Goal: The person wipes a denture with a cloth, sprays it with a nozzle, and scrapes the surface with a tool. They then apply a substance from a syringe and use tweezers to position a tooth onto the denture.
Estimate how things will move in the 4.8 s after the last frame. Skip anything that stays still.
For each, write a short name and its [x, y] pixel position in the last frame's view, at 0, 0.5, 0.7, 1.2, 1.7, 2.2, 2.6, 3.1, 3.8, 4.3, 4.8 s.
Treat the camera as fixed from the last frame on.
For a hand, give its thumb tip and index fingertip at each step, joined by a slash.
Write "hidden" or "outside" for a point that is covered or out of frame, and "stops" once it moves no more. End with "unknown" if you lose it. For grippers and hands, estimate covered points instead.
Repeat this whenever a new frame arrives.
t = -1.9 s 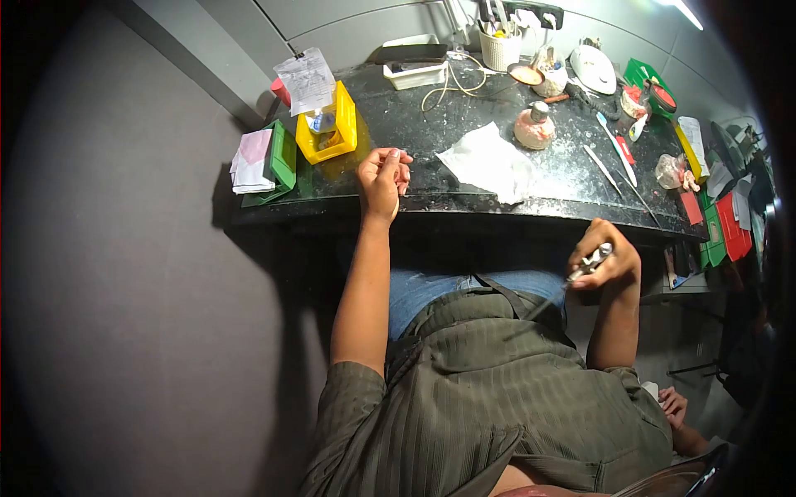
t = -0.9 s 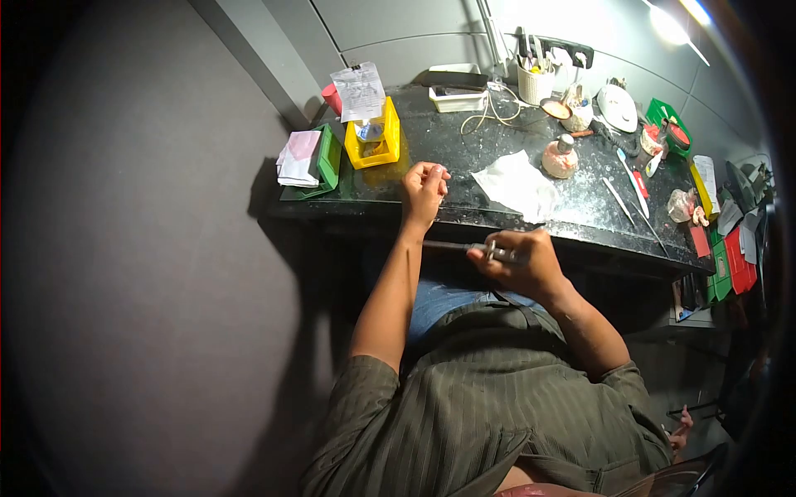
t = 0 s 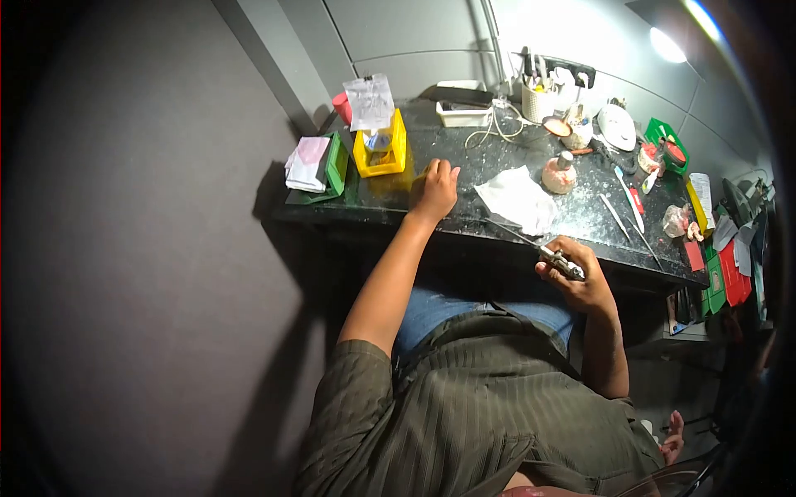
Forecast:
metal air blow gun with long nozzle: [560, 262] [556, 261] [556, 261] [503, 256] [495, 270] [467, 306] [506, 296] [590, 271] [618, 275] [647, 281] [646, 282]
left hand: [459, 167]/[448, 171] [454, 168]/[446, 170] [451, 168]/[445, 170] [451, 168]/[445, 170] [459, 178]/[457, 175] [465, 183]/[463, 181] [463, 176]/[462, 177] [446, 168]/[438, 174] stops
right hand: [541, 267]/[549, 263] [535, 266]/[545, 263] [532, 265]/[542, 264] [488, 266]/[495, 267] [478, 273]/[490, 273] [456, 310]/[467, 303] [496, 323]/[502, 310] [576, 286]/[573, 286] [602, 286]/[598, 282] [632, 290]/[627, 284] [631, 291]/[627, 281]

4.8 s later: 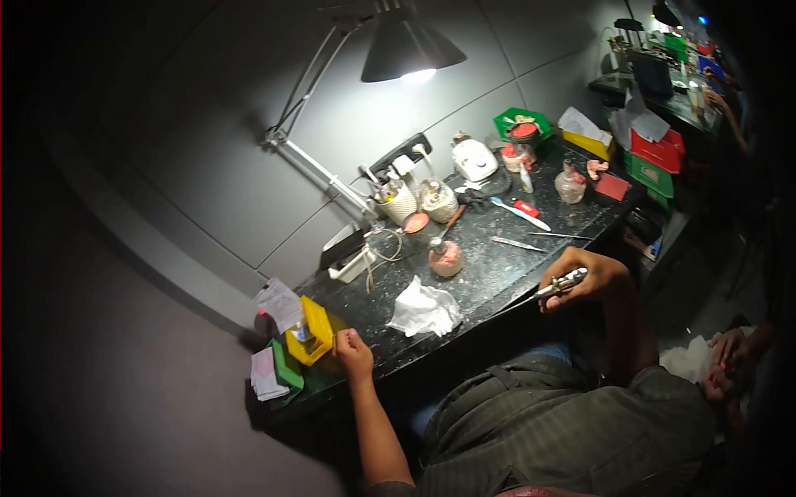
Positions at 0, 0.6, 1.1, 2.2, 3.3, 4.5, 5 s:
metal air blow gun with long nozzle: [561, 285] [558, 287] [560, 285] [666, 315] [600, 348] [503, 364] [506, 358]
right hand: [551, 308]/[544, 301] [552, 309]/[543, 300] [551, 308]/[543, 301] [674, 333]/[650, 322] [613, 363]/[591, 353] [497, 384]/[512, 364] [503, 379]/[514, 362]

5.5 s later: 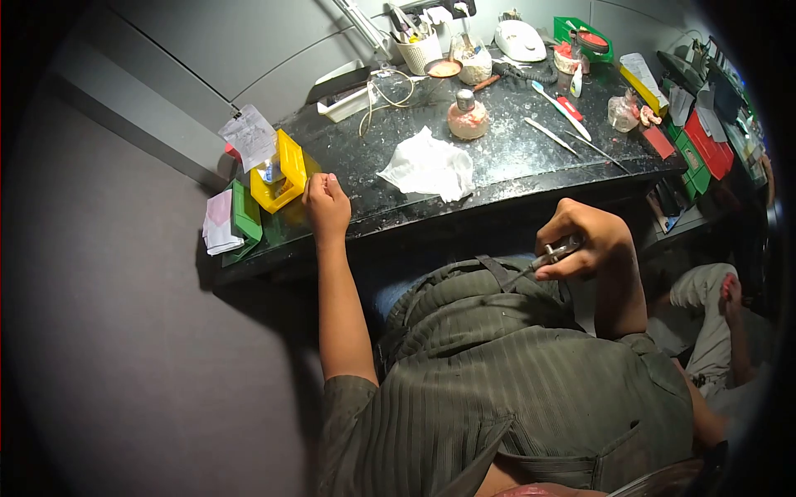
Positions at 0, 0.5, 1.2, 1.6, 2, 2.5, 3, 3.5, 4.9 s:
metal air blow gun with long nozzle: [556, 252] [590, 249] [581, 212] [580, 205] [658, 223] [518, 267] [515, 263] [522, 259] [521, 249]
small pink denture: hidden hidden hidden hidden hidden [326, 218] [367, 219] [387, 226] [389, 222]
right hand: [548, 282]/[555, 263] [595, 290]/[586, 268] [569, 229]/[588, 229] [572, 231]/[578, 215] [623, 270]/[628, 217] [502, 281]/[498, 267] [503, 279]/[495, 265] [509, 275]/[501, 260] [504, 262]/[505, 251]

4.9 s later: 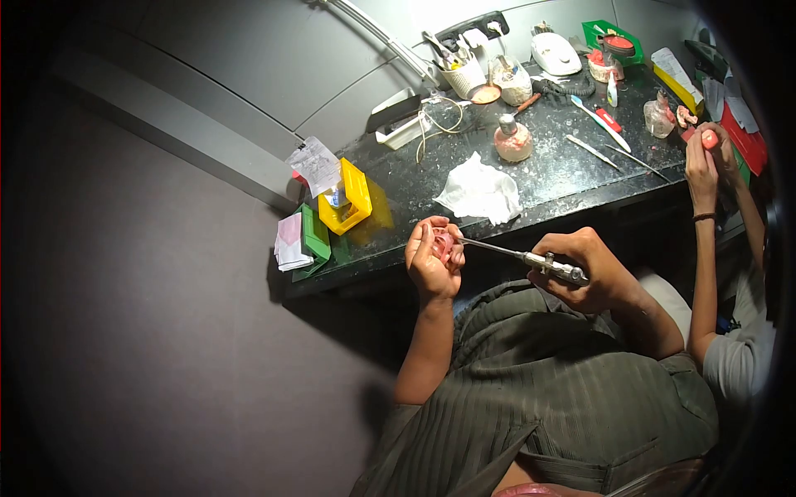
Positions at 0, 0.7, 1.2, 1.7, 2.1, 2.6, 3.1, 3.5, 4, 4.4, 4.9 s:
metal air blow gun with long nozzle: [555, 267] [544, 283] [568, 263] [570, 258] [561, 268] [576, 249] [606, 223] [593, 236] [590, 245] [590, 250] [584, 253]
small pink denture: [442, 244] [443, 248] [429, 235] [428, 233] [429, 234] [446, 226] [446, 219] [446, 214] [447, 206] [457, 210] [456, 212]
left hand: [421, 219]/[441, 217] [416, 227]/[436, 221] [411, 220]/[426, 205] [418, 223]/[428, 205] [414, 220]/[427, 212] [424, 198]/[439, 196] [465, 151]/[464, 152] [412, 172]/[439, 165] [455, 199]/[451, 181] [468, 211]/[466, 187] [452, 205]/[461, 184]
right hand: [539, 279]/[540, 269] [538, 293]/[532, 282] [550, 277]/[547, 264] [556, 268]/[552, 257] [552, 279]/[546, 269] [562, 260]/[563, 252] [588, 226]/[592, 221] [586, 245]/[582, 235] [575, 257]/[577, 244] [574, 261]/[576, 248] [571, 266]/[569, 254]

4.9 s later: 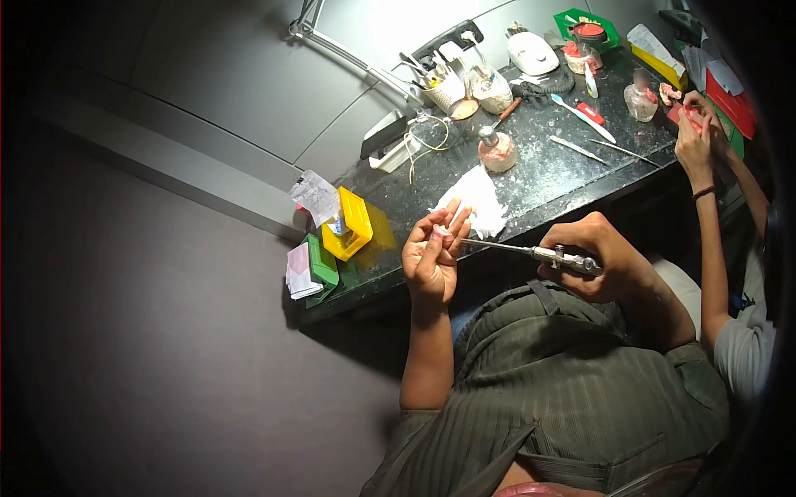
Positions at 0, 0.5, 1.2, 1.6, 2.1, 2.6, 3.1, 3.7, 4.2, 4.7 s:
metal air blow gun with long nozzle: [565, 258] [565, 256] [571, 256] [570, 253] [571, 254] [569, 252] [579, 246] [590, 234] [578, 244] [592, 218]
small pink denture: [442, 232] [444, 230] [449, 231] [455, 233] [456, 237] [453, 234] [448, 218] [445, 216] [460, 223] [453, 216]
left hand: [436, 226]/[443, 204] [441, 227]/[446, 207] [449, 229]/[448, 217] [446, 234]/[452, 217] [442, 233]/[456, 223] [442, 229]/[451, 217] [441, 212]/[443, 208] [439, 210]/[438, 205] [449, 220]/[451, 215] [441, 214]/[441, 208]
right hand: [552, 273]/[550, 261] [555, 268]/[551, 258] [561, 267]/[554, 257] [563, 266]/[555, 255] [561, 268]/[558, 256] [560, 265]/[556, 255] [565, 260]/[565, 248] [574, 248]/[576, 237] [563, 254]/[566, 243] [578, 224]/[580, 219]

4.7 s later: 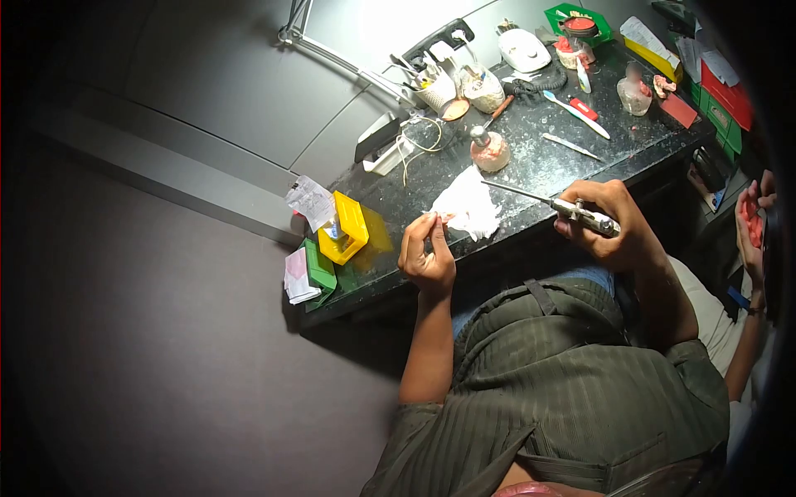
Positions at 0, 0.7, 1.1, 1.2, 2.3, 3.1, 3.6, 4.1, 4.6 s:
metal air blow gun with long nozzle: [585, 217] [584, 216] [587, 214] [588, 215] [575, 236] [572, 243] [574, 236] [575, 240] [574, 243]
small pink denture: [445, 219] [457, 216] [461, 213] [461, 213] [456, 205] [445, 220] [450, 213] stops
left hand: [433, 216]/[433, 210] [458, 212]/[461, 199] [461, 211]/[466, 204] [461, 210]/[465, 203] [455, 210]/[454, 200] [431, 208]/[436, 197] [449, 214]/[437, 191] [446, 214]/[437, 196] [446, 220]/[438, 201]
right hand: [570, 224]/[572, 219] [570, 224]/[573, 220] [572, 221]/[576, 218] [570, 221]/[575, 218] [558, 246]/[559, 237] [568, 256]/[560, 245] [568, 250]/[563, 241] [569, 253]/[565, 243] [569, 257]/[563, 246]

